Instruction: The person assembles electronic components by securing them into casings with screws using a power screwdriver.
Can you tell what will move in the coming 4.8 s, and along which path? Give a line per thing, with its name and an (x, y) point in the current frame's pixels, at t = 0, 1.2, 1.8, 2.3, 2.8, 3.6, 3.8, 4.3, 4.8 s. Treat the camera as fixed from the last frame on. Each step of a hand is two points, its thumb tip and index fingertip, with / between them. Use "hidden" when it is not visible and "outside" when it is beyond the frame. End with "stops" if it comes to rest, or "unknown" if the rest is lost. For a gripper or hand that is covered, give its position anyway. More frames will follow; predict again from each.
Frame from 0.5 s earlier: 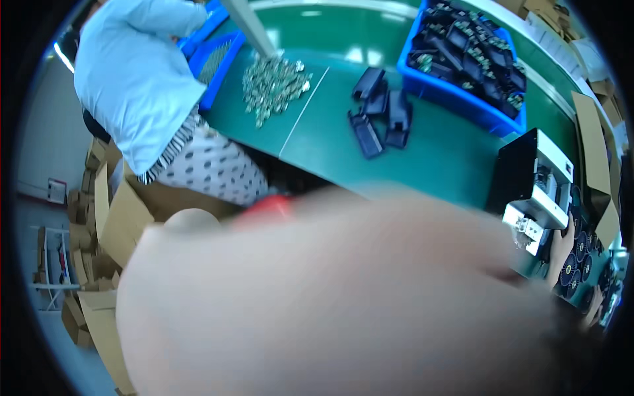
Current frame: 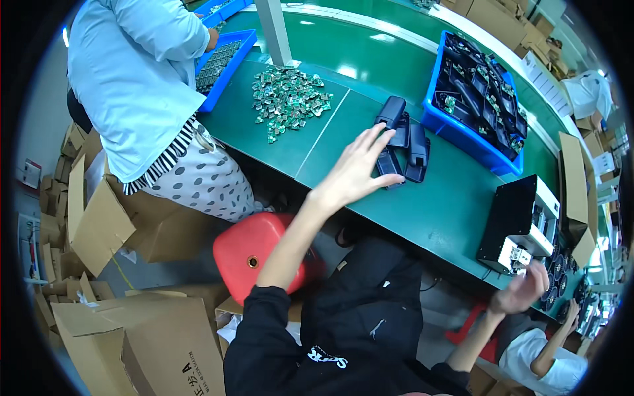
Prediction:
dark plastic casing: (389, 168) (376, 161) (374, 157) (407, 199) (444, 222) (439, 235) stops
small green circuit board: hidden (333, 94) (356, 105) (426, 187) (460, 218) (453, 216) (447, 216) (445, 220) (444, 221)
small green circuit board: hidden (330, 106) (352, 134) stops
left hand: (392, 176)/(395, 134) (382, 154)/(374, 131) (380, 155)/(381, 136) (415, 185)/(418, 166) (443, 211)/(445, 187) (439, 229)/(444, 207) stops
right hand: (526, 271)/(537, 264) (336, 96)/(342, 94) (358, 100)/(359, 102) (430, 191)/(432, 177) (461, 216)/(466, 202) (464, 216)/(470, 206) (452, 218)/(457, 205) (450, 220)/(457, 207) (450, 221)/(457, 210)

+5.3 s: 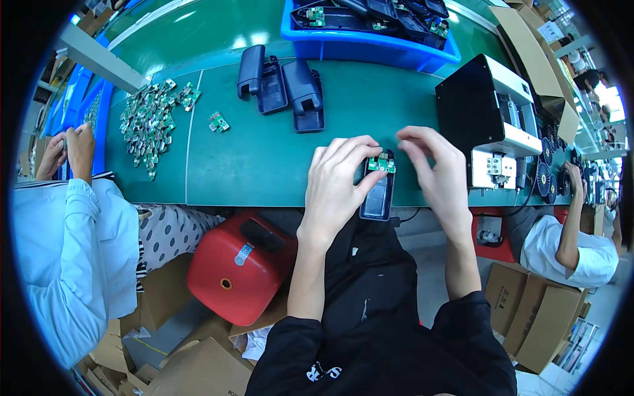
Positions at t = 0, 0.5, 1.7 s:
dark plastic casing: (377, 187) (380, 188) (392, 196)
small green circuit board: (381, 164) (382, 166) (392, 174)
left hand: (381, 174)/(377, 150) (384, 175)/(382, 154) (392, 183)/(389, 164)
right hand: (402, 153)/(404, 137) (398, 166)/(401, 157) (621, 200)/(606, 169)

